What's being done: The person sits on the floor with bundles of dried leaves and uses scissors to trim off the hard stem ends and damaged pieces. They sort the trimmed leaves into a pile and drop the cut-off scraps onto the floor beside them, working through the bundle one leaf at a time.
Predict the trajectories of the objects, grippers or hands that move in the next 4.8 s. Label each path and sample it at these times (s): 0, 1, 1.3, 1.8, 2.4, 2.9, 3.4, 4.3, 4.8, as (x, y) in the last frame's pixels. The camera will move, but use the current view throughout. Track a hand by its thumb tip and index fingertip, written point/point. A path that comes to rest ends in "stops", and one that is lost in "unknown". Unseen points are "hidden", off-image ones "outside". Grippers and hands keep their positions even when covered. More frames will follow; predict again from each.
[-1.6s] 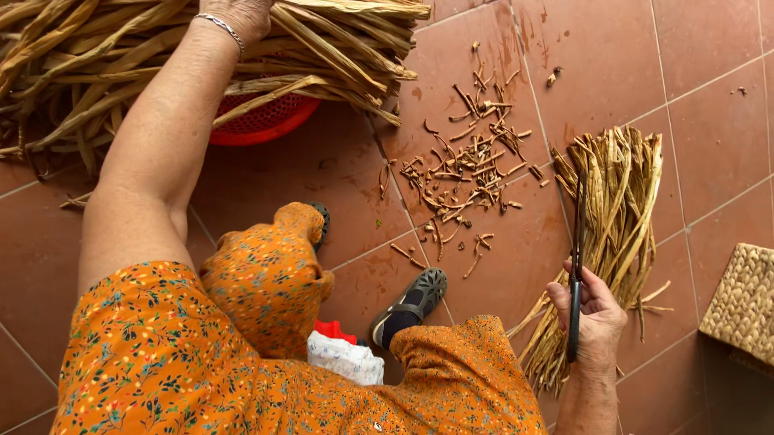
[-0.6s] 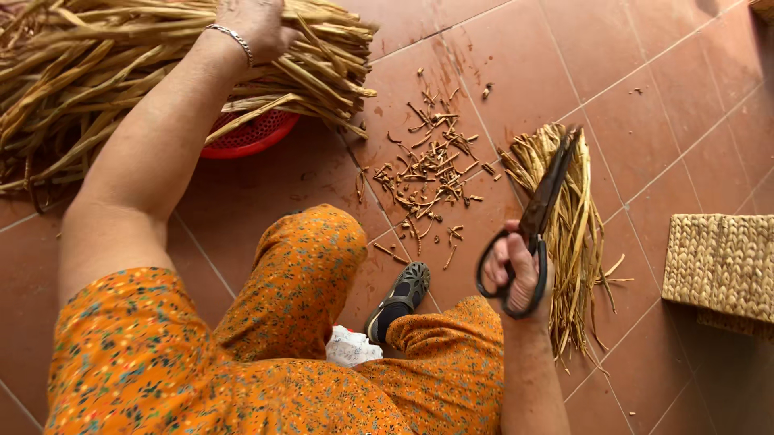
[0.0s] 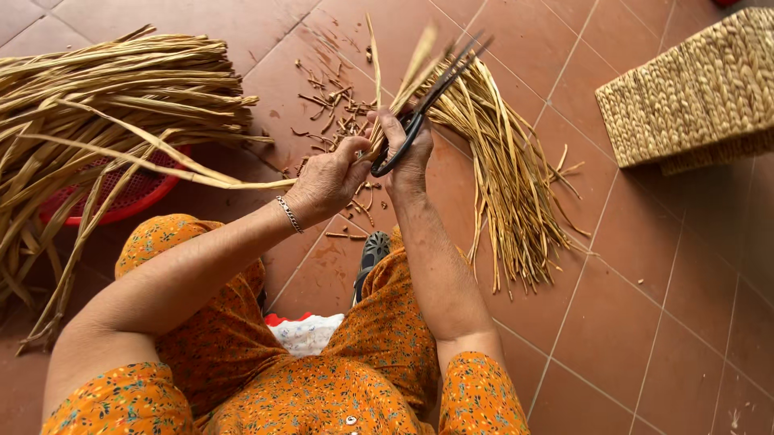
large black-handled scissors: (420, 111) (367, 140) (410, 136) (391, 142) (396, 143) (377, 145) (377, 144) (369, 142) (384, 143)
small bunch of dried leaves: (345, 157) (335, 137) (320, 148) (309, 154) (301, 155) (308, 150) (312, 157) (312, 163) (317, 167)
left hand: (369, 162)/(361, 148) (345, 94)/(352, 91) (342, 95)/(355, 107) (350, 113)/(353, 122) (341, 106)/(348, 116) (344, 109)/(343, 108) (344, 110)/(346, 121) (342, 126)/(357, 124) (344, 131)/(354, 138)
right hand: (387, 109)/(393, 109) (349, 165)/(353, 153) (392, 146)/(386, 137) (391, 161)/(379, 141) (390, 157)/(377, 157) (382, 164)/(365, 149) (378, 163)/(367, 152) (359, 171)/(377, 143) (371, 165)/(375, 153)

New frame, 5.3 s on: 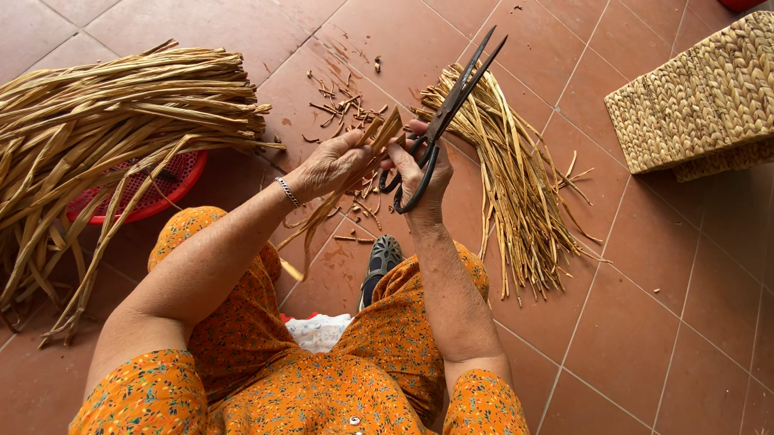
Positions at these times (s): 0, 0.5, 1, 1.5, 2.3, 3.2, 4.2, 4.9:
large black-handled scissors: (435, 130) (413, 121) (414, 112) (425, 127) (363, 252) (371, 179) (397, 187) (430, 184)
small bunch of dried leaves: (342, 184) (322, 197) (368, 146) (321, 108) (231, 128) (274, 106) (318, 144) (320, 175)
left hand: (370, 150)/(377, 154) (371, 143)/(378, 156) (381, 145)/(376, 125) (315, 78)/(329, 93) (153, 19)/(174, 26) (303, 104)/(296, 72) (314, 159)/(324, 148) (308, 182)/(315, 175)
right hand: (394, 145)/(409, 126) (383, 141)/(393, 122) (384, 127)/(401, 113) (389, 145)/(400, 130) (362, 273)/(361, 254) (380, 190)/(359, 187) (398, 209)/(387, 182) (424, 205)/(413, 188)

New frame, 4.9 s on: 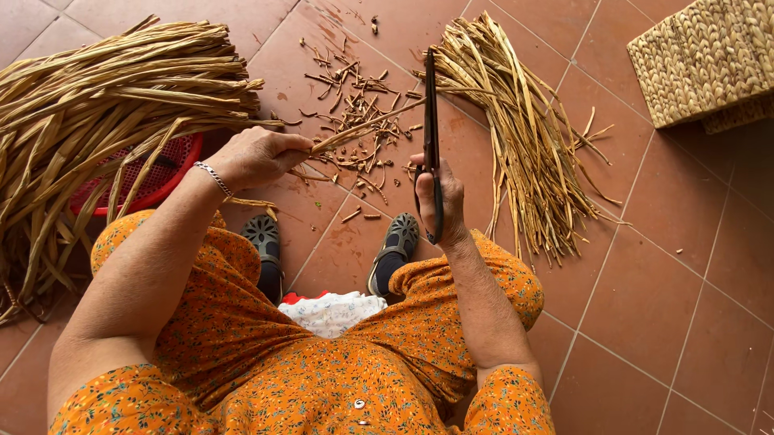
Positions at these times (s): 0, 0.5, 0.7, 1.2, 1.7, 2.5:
large black-handled scissors: (432, 151) (384, 185) (373, 180) (382, 194) (519, 184) (591, 309)
small bunch of dried leaves: (317, 149) (286, 122) (289, 134) (238, 121) (246, 134) (550, 128)
left hand: (305, 158)/(312, 149) (282, 132)/(296, 129) (282, 143)/(298, 141) (262, 127)/(268, 106) (272, 69)/(278, 82) (526, 120)/(526, 122)
right hand: (425, 174)/(415, 157) (401, 191)/(367, 193) (393, 183)/(357, 193) (389, 183)/(365, 206) (548, 188)/(493, 180) (624, 333)/(566, 291)

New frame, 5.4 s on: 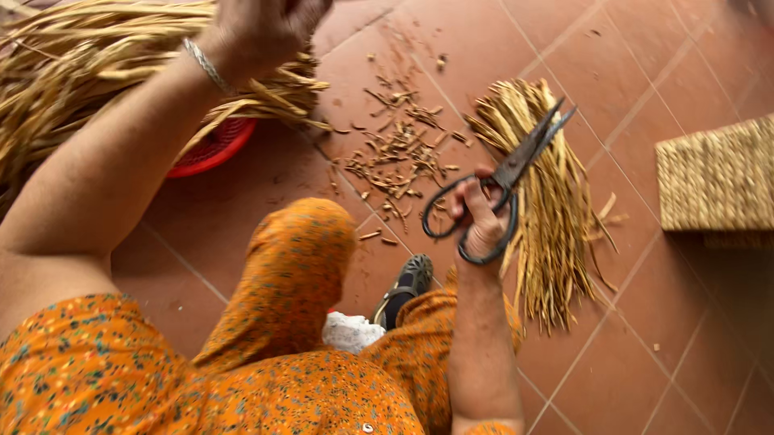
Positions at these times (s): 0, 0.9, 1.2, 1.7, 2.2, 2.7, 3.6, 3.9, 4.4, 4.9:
large black-handled scissors: (502, 179) (515, 176) (493, 162) (438, 168) (420, 180) stops
small bunch of dried leaves: hidden (439, 205) (427, 206) (403, 189) (370, 178) (365, 179) (362, 187) stops
left hand: (313, 13)/(294, 25) (418, 233)/(421, 225) (405, 236)/(409, 227) (417, 137)/(419, 116) (405, 116)/(400, 112) (407, 127)/(409, 126) (406, 129)/(407, 135) (406, 121)/(408, 128) (402, 120)/(403, 125) (406, 129)/(405, 131)
right hand: (475, 182)/(480, 169) (472, 181)/(486, 168) (446, 175)/(461, 163) (397, 195)/(415, 176) (414, 195)/(410, 177) (417, 196)/(409, 181) (414, 198)/(402, 187) (416, 198)/(405, 176) (402, 199)/(398, 197) (407, 197)/(401, 191)

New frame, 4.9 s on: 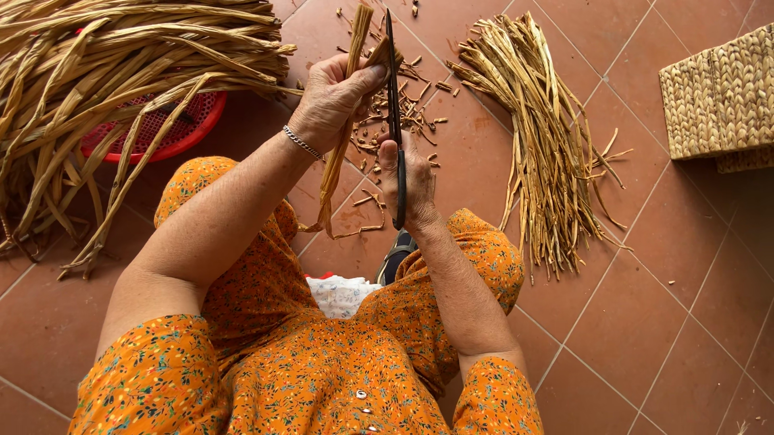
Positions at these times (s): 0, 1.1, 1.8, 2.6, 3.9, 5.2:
large black-handled scissors: (397, 123) (404, 116) (411, 115) (428, 110) (506, 127) (392, 259)
small bunch of dried leaves: (339, 139) (344, 147) (347, 127) (373, 123) (377, 108) (293, 113)
left hand: (377, 69)/(377, 73) (388, 86)/(386, 88) (376, 68)/(374, 67) (387, 82)/(388, 86) (361, 80)/(388, 107) outside
right hand: (387, 142)/(384, 141) (401, 139)/(390, 130) (404, 133)/(400, 122) (408, 123)/(402, 125) (455, 142)/(475, 114) (396, 284)/(396, 263)

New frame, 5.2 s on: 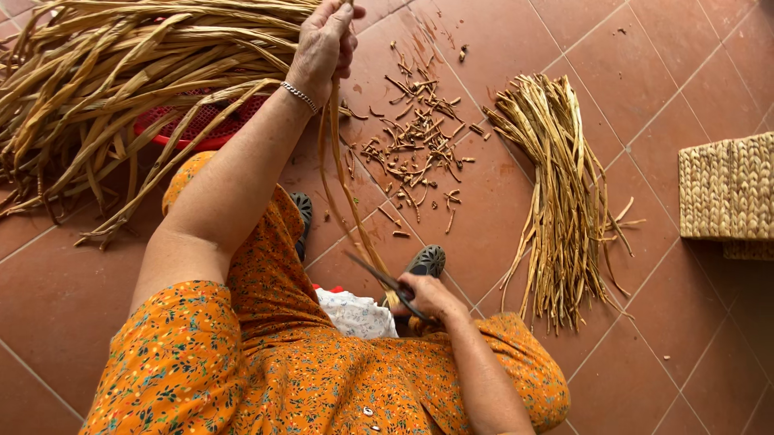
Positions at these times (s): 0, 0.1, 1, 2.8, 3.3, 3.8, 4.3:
large black-handled scissors: (397, 288) (407, 276) (432, 189) (532, 228) (606, 318) (620, 400) (623, 402)
small bunch of dried leaves: (334, 133) (332, 143) (350, 179) (348, 195) (418, 217) (468, 232) (505, 244)
left hand: (350, 11)/(359, 14) (373, 33)/(368, 31) (406, 130)/(402, 131) (390, 138)/(393, 135) unknown
right hand: (397, 313)/(399, 292) (397, 287)/(405, 278) (425, 205)/(416, 198) (551, 232)/(512, 215) (637, 338)/(592, 298) outside/(607, 373) outside/(599, 372)

